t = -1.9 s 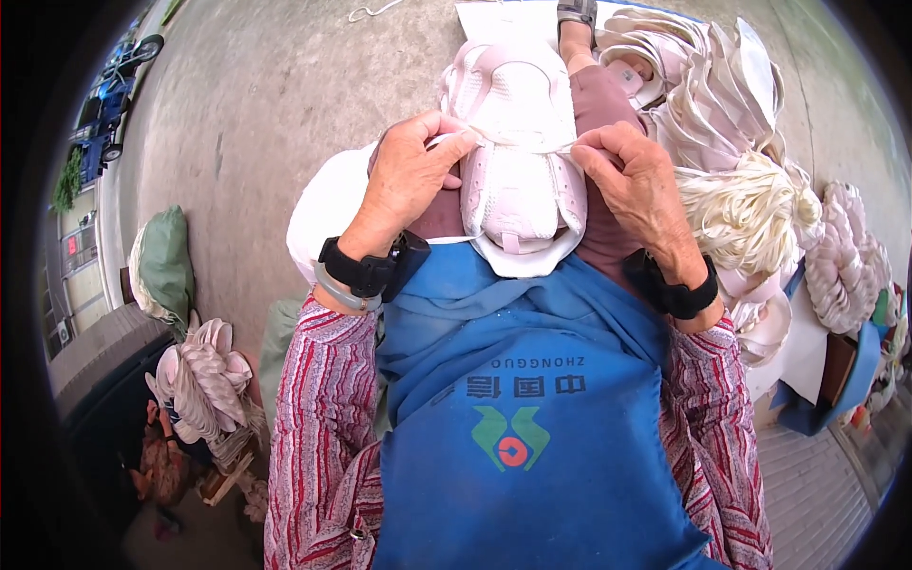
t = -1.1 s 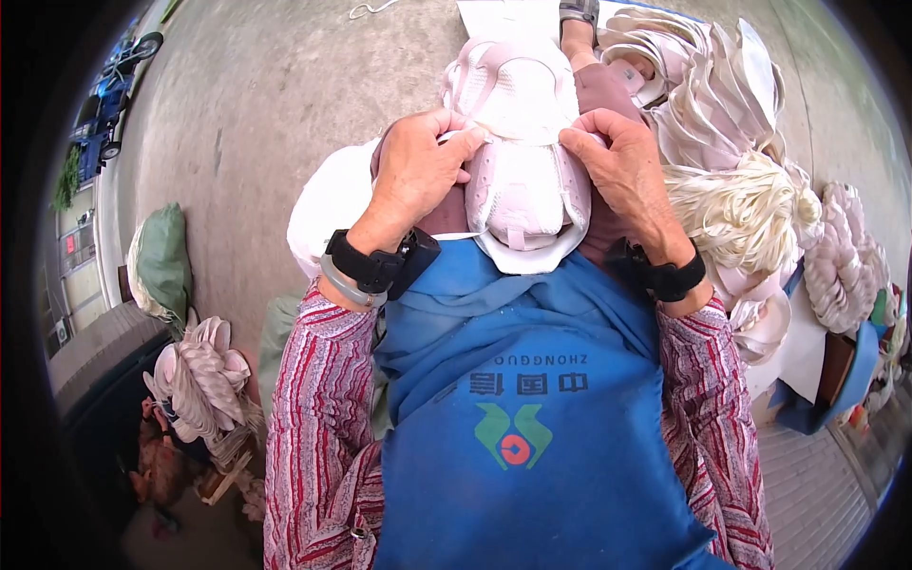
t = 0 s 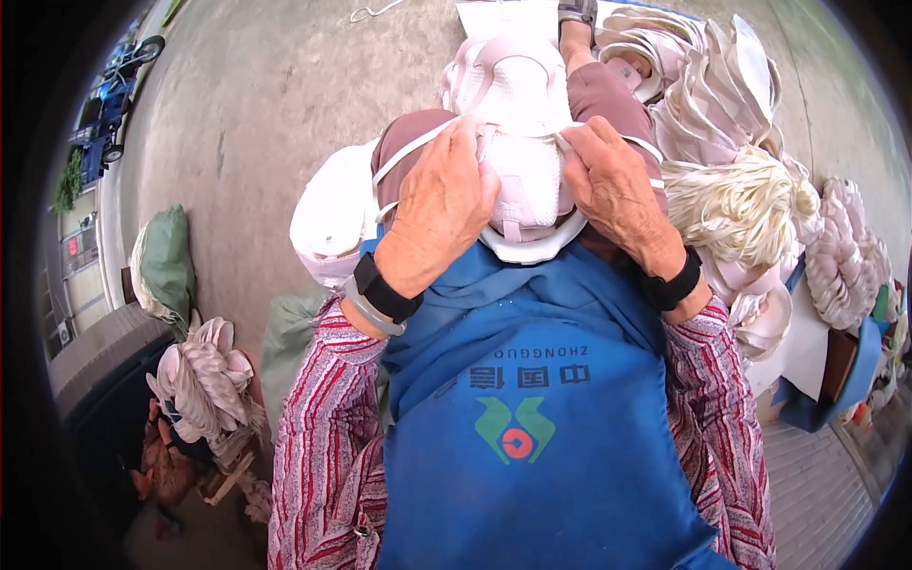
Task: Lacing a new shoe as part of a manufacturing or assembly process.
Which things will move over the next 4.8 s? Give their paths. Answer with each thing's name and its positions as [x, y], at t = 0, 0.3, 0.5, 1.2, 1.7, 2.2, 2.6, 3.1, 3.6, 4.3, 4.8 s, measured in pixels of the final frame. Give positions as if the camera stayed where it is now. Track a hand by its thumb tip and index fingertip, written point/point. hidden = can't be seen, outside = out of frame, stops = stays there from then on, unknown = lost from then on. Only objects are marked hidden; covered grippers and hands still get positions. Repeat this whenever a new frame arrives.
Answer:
pink and white shoe upper: [519, 151] [522, 153] [517, 152] [510, 135] [509, 139] [509, 149] [527, 163] [527, 163] [530, 169] [526, 154] [526, 154]
white shoelace: [519, 134] [520, 135] [513, 130] [492, 129] [490, 135] [567, 310] [610, 283] [602, 256] [557, 224] [550, 212] [549, 211]
left hand: [489, 168]/[478, 120] [475, 166]/[480, 125] [477, 163]/[477, 128] [477, 146]/[478, 126] [485, 154]/[475, 134] [536, 147]/[573, 187] [646, 397]/[628, 385] [599, 373]/[575, 359] [488, 145]/[483, 134] [487, 134]/[485, 125] [486, 137]/[487, 126]
right hand: [569, 161]/[572, 149] [569, 168]/[558, 144] [557, 166]/[553, 149] [505, 163]/[510, 145] [500, 152]/[514, 147] [601, 557]/[607, 542] [682, 253]/[649, 291] [582, 233]/[574, 240] [539, 230]/[537, 239] [532, 227]/[517, 231] [536, 229]/[522, 230]

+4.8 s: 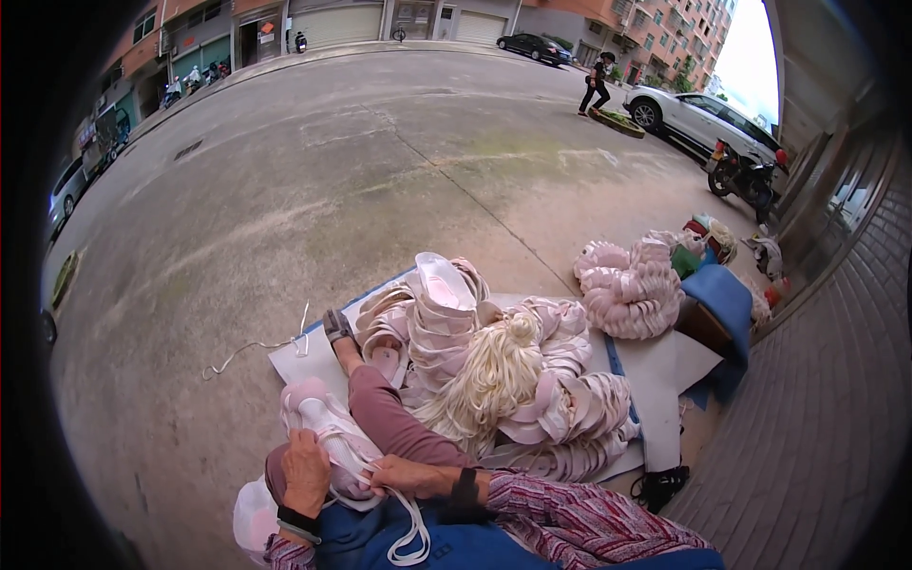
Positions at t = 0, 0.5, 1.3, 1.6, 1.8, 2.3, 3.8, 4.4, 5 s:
left hand: [317, 448]/[314, 442] [310, 445]/[309, 439] [324, 453]/[301, 433] [347, 469]/[305, 437] [362, 497]/[307, 439] [356, 500]/[307, 439] [353, 496]/[304, 437] [357, 493]/[304, 437] [313, 451]/[306, 455]
right hand: [372, 484]/[367, 489] [374, 484]/[373, 490] [376, 466]/[388, 463] stops

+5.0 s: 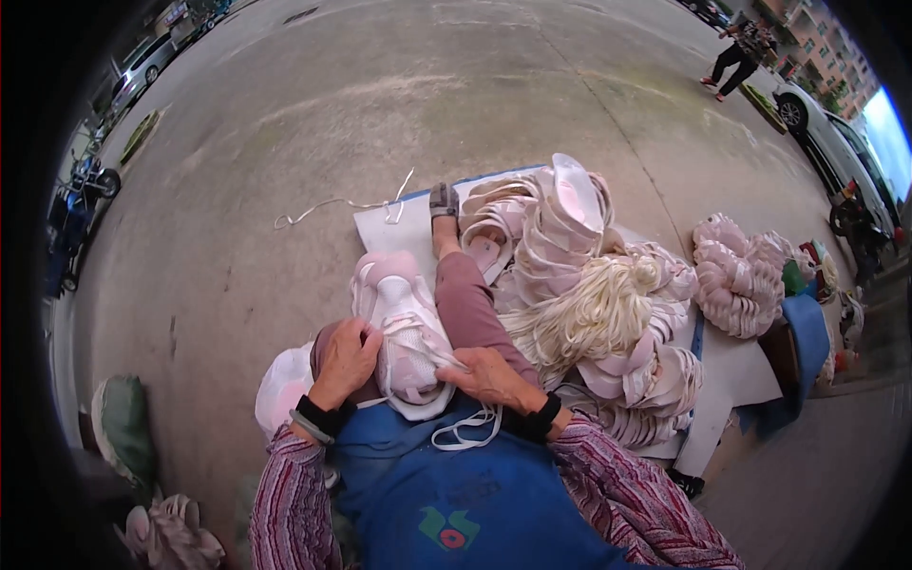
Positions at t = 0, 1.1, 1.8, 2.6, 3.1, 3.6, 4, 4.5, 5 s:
white shoelace: [435, 356] [425, 370] [416, 344] [416, 343] [424, 350] [423, 355] [430, 365] [434, 392] [379, 431]
left hand: [378, 334]/[368, 336] [378, 336]/[375, 331] [387, 336]/[380, 334] [394, 333]/[383, 330] [401, 328]/[380, 336] [396, 330]/[380, 338] [385, 334]/[377, 347] [392, 362]/[398, 374] [360, 357]/[377, 366]
right hand: [442, 373]/[454, 370] [445, 398]/[459, 401] [426, 337]/[424, 320] [431, 338]/[429, 322] [440, 366]/[449, 368] [424, 405]/[430, 405] [446, 391]/[458, 385] [437, 430]/[441, 431] [431, 477]/[440, 469]

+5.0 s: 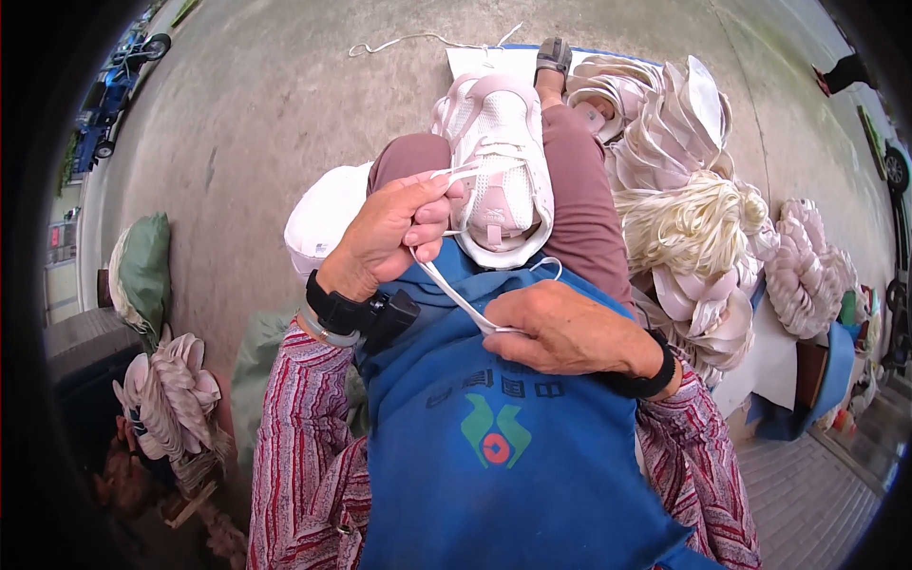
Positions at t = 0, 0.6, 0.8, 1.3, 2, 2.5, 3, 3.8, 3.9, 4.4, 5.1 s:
white shoelace: [442, 271] [480, 198] [464, 217] [423, 143] [524, 242] [479, 243] [515, 222] [530, 235] [532, 233] [505, 169] [501, 168]
left hand: [444, 173]/[462, 189] [370, 104]/[397, 98] [385, 96]/[408, 97] [343, 103]/[383, 139] [533, 379]/[505, 392] [480, 182]/[506, 203] [525, 233]/[524, 252] [567, 289]/[551, 328] [574, 299]/[551, 334] [350, 219]/[369, 253] [156, 284]/[158, 273]
right hand: [493, 347]/[504, 339] [642, 217]/[622, 224] [590, 233]/[569, 237] [562, 258]/[560, 246] [507, 218]/[489, 223] [475, 260]/[476, 273] [532, 276]/[529, 281] [531, 197]/[505, 191] [516, 190]/[490, 192] [581, 181]/[578, 202] [635, 157]/[638, 172]

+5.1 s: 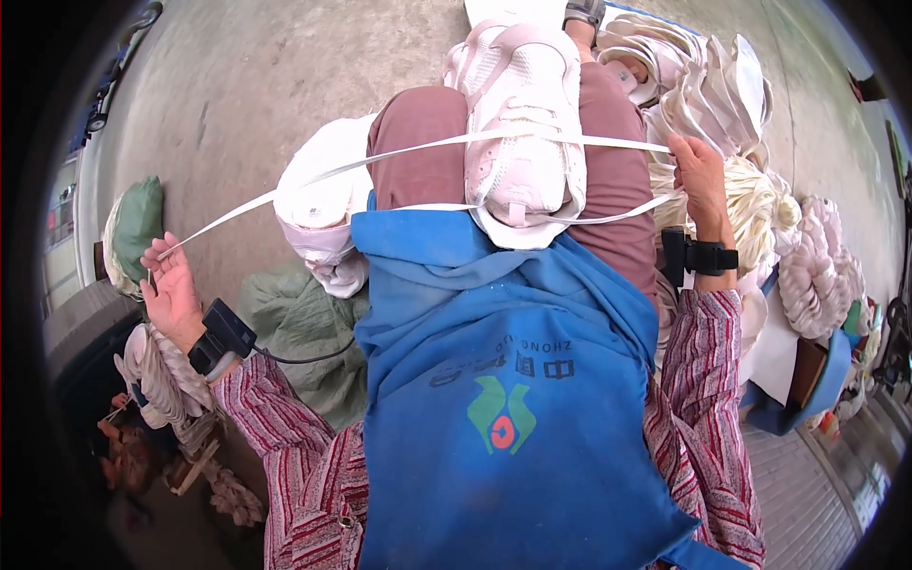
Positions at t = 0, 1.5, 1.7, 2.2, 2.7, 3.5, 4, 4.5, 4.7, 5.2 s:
pink and white shoe upper: [526, 135] [523, 136] [523, 136] [524, 136] [524, 137] [530, 136] [529, 139] [527, 129] [512, 130] [523, 110]
white shoelace: [524, 134] [524, 134] [528, 131] [525, 128] [523, 128] [528, 126] [529, 130] [539, 122] [517, 125] [554, 130]
left hand: [142, 273]/[143, 261] [468, 136]/[462, 140] [471, 129]/[466, 133] [476, 126]/[467, 124] [475, 129]/[466, 126] [494, 164]/[482, 121] [484, 167]/[485, 124] [481, 167]/[493, 130] [474, 165]/[485, 146] [484, 158]/[487, 144]
right hand: [672, 132]/[672, 148] [614, 196]/[611, 186] [593, 146]/[592, 141] [593, 148]/[589, 146] [583, 143]/[588, 146] [561, 174]/[582, 148] [581, 169]/[587, 144] [570, 175]/[565, 152] [540, 167]/[548, 164] [476, 191]/[475, 167]

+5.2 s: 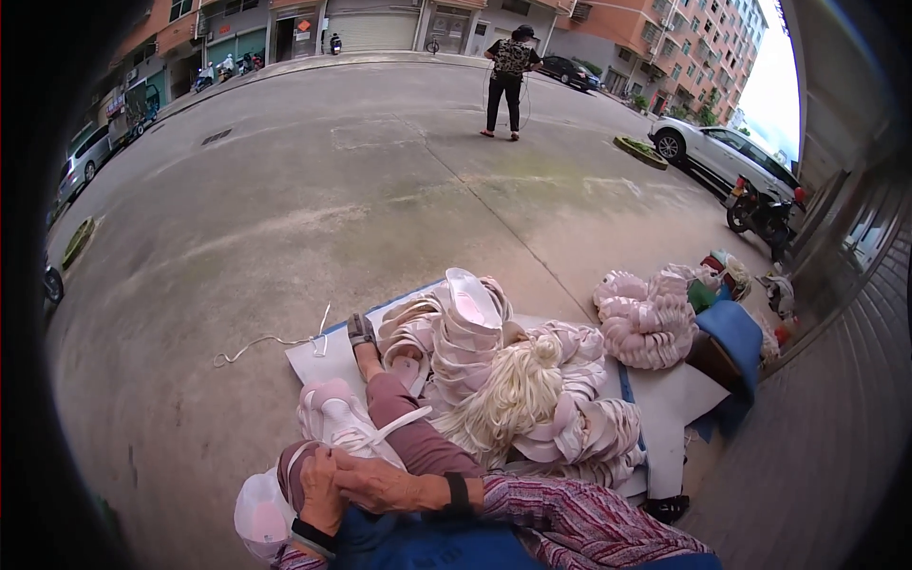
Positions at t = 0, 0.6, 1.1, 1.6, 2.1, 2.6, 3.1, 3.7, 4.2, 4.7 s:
white shoelace: [368, 437] [365, 441] [356, 442] [349, 444] [342, 446] [347, 444] stops
left hand: [346, 471]/[343, 462] [356, 467]/[353, 465] [375, 507]/[376, 510] [308, 494]/[315, 488] [334, 509]/[339, 505] [369, 478]/[367, 471] [346, 469]/[342, 470] [353, 465]/[348, 461] [348, 458]/[349, 450] [349, 462]/[349, 460]
right hand: [347, 488]/[339, 477] [384, 479]/[388, 482] [383, 469]/[381, 464] [399, 442]/[394, 438] [394, 439]/[390, 436] [389, 461]/[388, 458] [390, 467]/[387, 463] [390, 465]/[386, 461] [372, 455]/[368, 450] [375, 458]/[374, 451]

